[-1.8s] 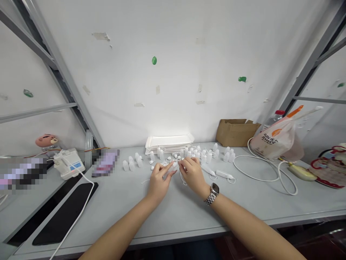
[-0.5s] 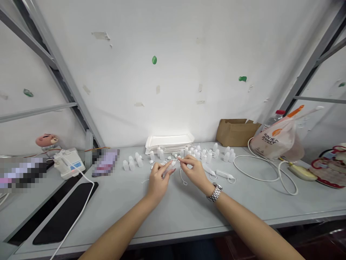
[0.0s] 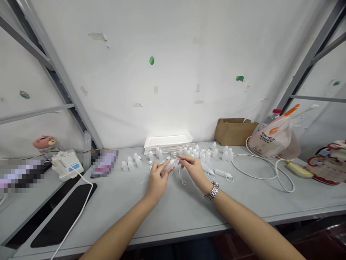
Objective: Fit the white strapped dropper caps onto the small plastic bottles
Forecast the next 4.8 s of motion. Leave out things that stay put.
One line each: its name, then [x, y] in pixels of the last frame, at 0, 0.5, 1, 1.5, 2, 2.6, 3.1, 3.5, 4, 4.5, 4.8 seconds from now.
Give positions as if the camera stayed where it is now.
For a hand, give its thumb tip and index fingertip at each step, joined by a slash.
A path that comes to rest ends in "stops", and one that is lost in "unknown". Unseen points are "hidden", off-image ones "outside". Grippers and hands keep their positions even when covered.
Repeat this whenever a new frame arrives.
small translucent plastic bottle: [171, 165] [171, 165] [171, 166] [171, 164] [170, 165] [172, 166] [215, 146] stops
small translucent bottle with cap: [221, 173] [221, 173] [221, 173] [221, 173] [221, 173] [221, 173] [221, 173] [221, 173] [221, 173] [223, 172] [221, 165]
white strapped dropper cap: [177, 160] [176, 160] [177, 161] [177, 160] [177, 161] [177, 162] [218, 144] [215, 143] stops
right hand: [181, 160]/[175, 156] [180, 161]/[175, 157] [181, 162]/[174, 159] [182, 160]/[176, 155] [180, 163]/[173, 158] [177, 159]/[176, 162] [219, 144]/[219, 148] [213, 155]/[212, 158] [225, 173]/[226, 170] [227, 168]/[230, 170] [222, 161]/[224, 163]

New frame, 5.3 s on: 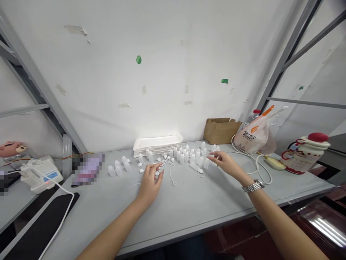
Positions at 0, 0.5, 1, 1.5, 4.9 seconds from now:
small translucent bottle with cap: [196, 168] [196, 168] [194, 167] [192, 166] [187, 165]
right hand: [210, 156]/[210, 156] [200, 173]/[201, 171] [201, 168]/[204, 173] [197, 161]/[201, 168] [186, 167]/[188, 159]

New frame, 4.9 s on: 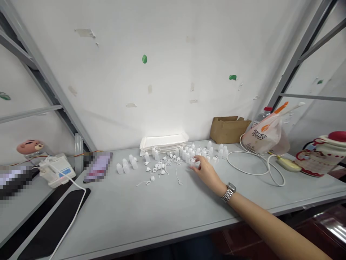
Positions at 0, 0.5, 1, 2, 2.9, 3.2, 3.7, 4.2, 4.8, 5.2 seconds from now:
small translucent plastic bottle: [147, 157] [147, 157] [147, 157] [147, 157] [144, 156] [155, 162] [159, 163] [164, 163] [164, 165] [164, 166]
white strapped dropper cap: hidden hidden hidden hidden [169, 163] [171, 158] [176, 155] [168, 160] [168, 160] [164, 161]
right hand: [192, 166]/[194, 158] [211, 152]/[212, 146] [226, 153]/[226, 149] [200, 157]/[199, 149] [169, 163]/[172, 164] [170, 156]/[173, 159] [177, 150]/[177, 155] [169, 159]/[170, 160] [170, 157]/[167, 160] [167, 163]/[165, 160]

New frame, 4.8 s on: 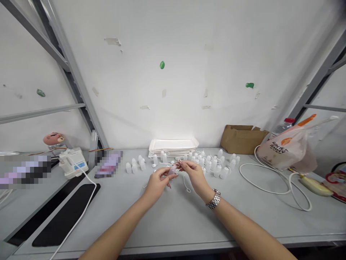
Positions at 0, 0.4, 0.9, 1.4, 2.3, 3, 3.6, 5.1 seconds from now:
small translucent plastic bottle: [172, 169] [173, 171] [173, 171] [174, 171] [171, 167] [154, 158] [155, 158] [173, 169]
white strapped dropper cap: [177, 165] [174, 165] [175, 167] [178, 167] [177, 167] [169, 176] [173, 173] [177, 165]
left hand: [176, 174]/[176, 170] [176, 175]/[176, 171] [175, 174]/[177, 169] [176, 174]/[180, 171] [173, 171]/[172, 162] [156, 158]/[155, 155] [157, 159]/[155, 155] [175, 172]/[176, 166]
right hand: [180, 162]/[177, 164] [176, 167]/[175, 164] [176, 168]/[174, 166] [179, 166]/[177, 171] [179, 163]/[174, 173] [171, 177]/[169, 176] [174, 175]/[174, 174] [178, 164]/[174, 164]

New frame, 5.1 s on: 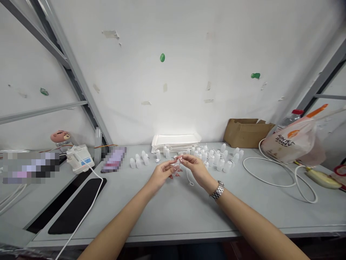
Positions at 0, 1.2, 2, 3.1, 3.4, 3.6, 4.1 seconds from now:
white strapped dropper cap: [180, 159] [179, 165] [180, 165] [181, 166] [183, 161] [184, 162] [184, 158]
left hand: [178, 166]/[179, 160] [176, 171]/[171, 158] [173, 170]/[174, 159] [173, 169]/[176, 161] [176, 168]/[179, 157] [179, 170]/[179, 157] [178, 166]/[173, 155]
right hand: [181, 159]/[177, 158] [178, 165]/[180, 167] [178, 163]/[184, 170] [180, 158]/[184, 174] [183, 157]/[182, 165] [183, 160]/[183, 160] [186, 156]/[185, 157]

